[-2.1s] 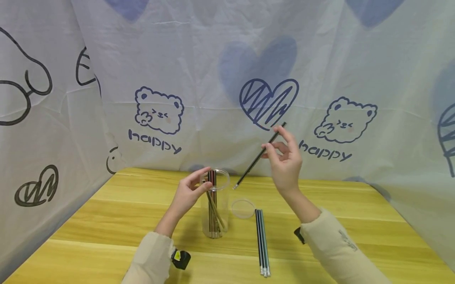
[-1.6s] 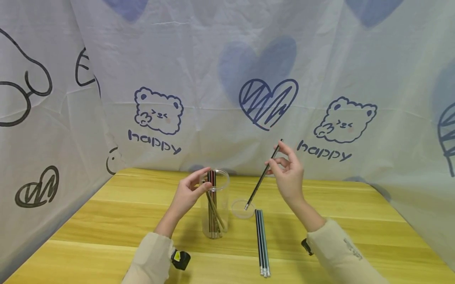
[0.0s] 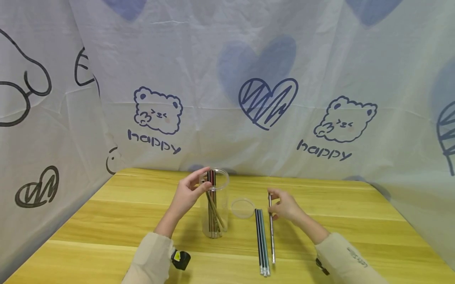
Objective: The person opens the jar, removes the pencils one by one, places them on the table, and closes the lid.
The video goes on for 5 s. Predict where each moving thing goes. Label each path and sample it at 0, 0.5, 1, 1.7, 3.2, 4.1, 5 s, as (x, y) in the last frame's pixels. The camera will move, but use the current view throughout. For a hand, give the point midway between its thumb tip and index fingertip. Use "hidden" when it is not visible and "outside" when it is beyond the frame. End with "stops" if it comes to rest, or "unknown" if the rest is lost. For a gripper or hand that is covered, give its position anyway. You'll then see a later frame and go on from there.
black striped pencil: (272, 227) (273, 235) (273, 239) (270, 242) stops
right hand: (265, 196) (266, 204) (265, 208) (262, 213) (259, 201) (251, 179) (239, 171)

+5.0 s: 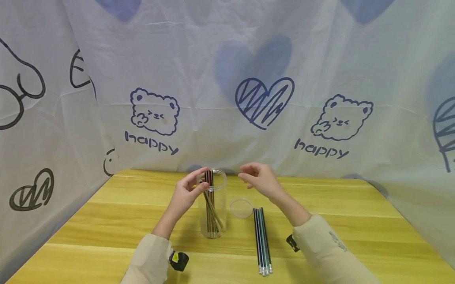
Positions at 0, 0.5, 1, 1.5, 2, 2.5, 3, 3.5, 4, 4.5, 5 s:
black striped pencil: hidden hidden hidden hidden (215, 211) (215, 208) (215, 208) (213, 197) (222, 171) (236, 160) (254, 152)
right hand: (237, 171) (225, 169) (215, 173) (205, 178) (203, 179) (208, 182) (211, 182) (217, 168) (227, 147) (249, 136) (267, 132)

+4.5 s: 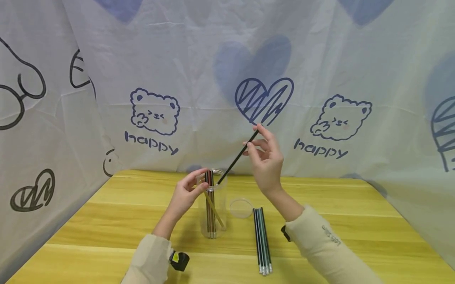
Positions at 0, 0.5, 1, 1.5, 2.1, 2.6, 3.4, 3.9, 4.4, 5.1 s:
black striped pencil: (236, 159) (254, 151) (268, 166) (269, 183) (273, 202) (275, 213) (275, 230) (274, 235) (272, 239) (270, 240)
right hand: (250, 135) (267, 132) (276, 141) (272, 156) (270, 173) (270, 184) (266, 199) (265, 204) (263, 207) (262, 211)

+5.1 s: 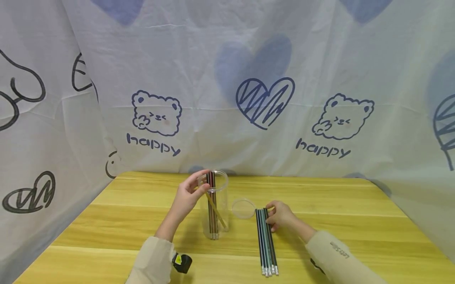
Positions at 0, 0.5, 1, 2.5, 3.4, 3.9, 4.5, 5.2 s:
yellow pencil: (217, 210) (217, 210) (217, 210) (217, 210) (217, 210) (217, 210) (217, 208) (213, 197)
right hand: (263, 211) (263, 209) (262, 192) (217, 170) (205, 181) (204, 181) (207, 181) (215, 169)

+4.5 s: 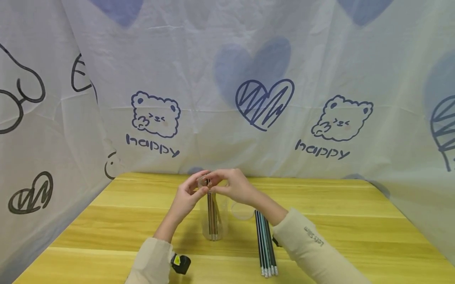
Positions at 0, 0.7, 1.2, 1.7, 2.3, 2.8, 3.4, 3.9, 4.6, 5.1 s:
yellow pencil: (216, 209) (213, 199) (224, 173) (237, 160) (256, 149) (268, 173) (271, 196) (274, 213) (274, 226) (274, 236)
right hand: (207, 182) (215, 170) (230, 148) (242, 141) (263, 130) (269, 149) (270, 167) (271, 182) (266, 195) (265, 205)

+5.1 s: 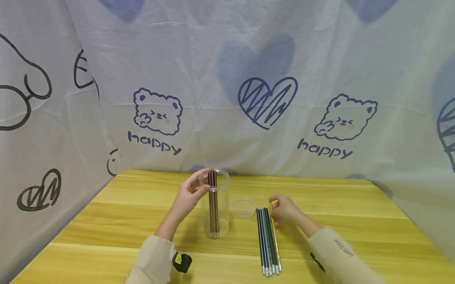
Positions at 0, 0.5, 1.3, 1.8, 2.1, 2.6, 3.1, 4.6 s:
right hand: (267, 204) (266, 209) (267, 208) (256, 189) (249, 179) (234, 170) (219, 169) (213, 176)

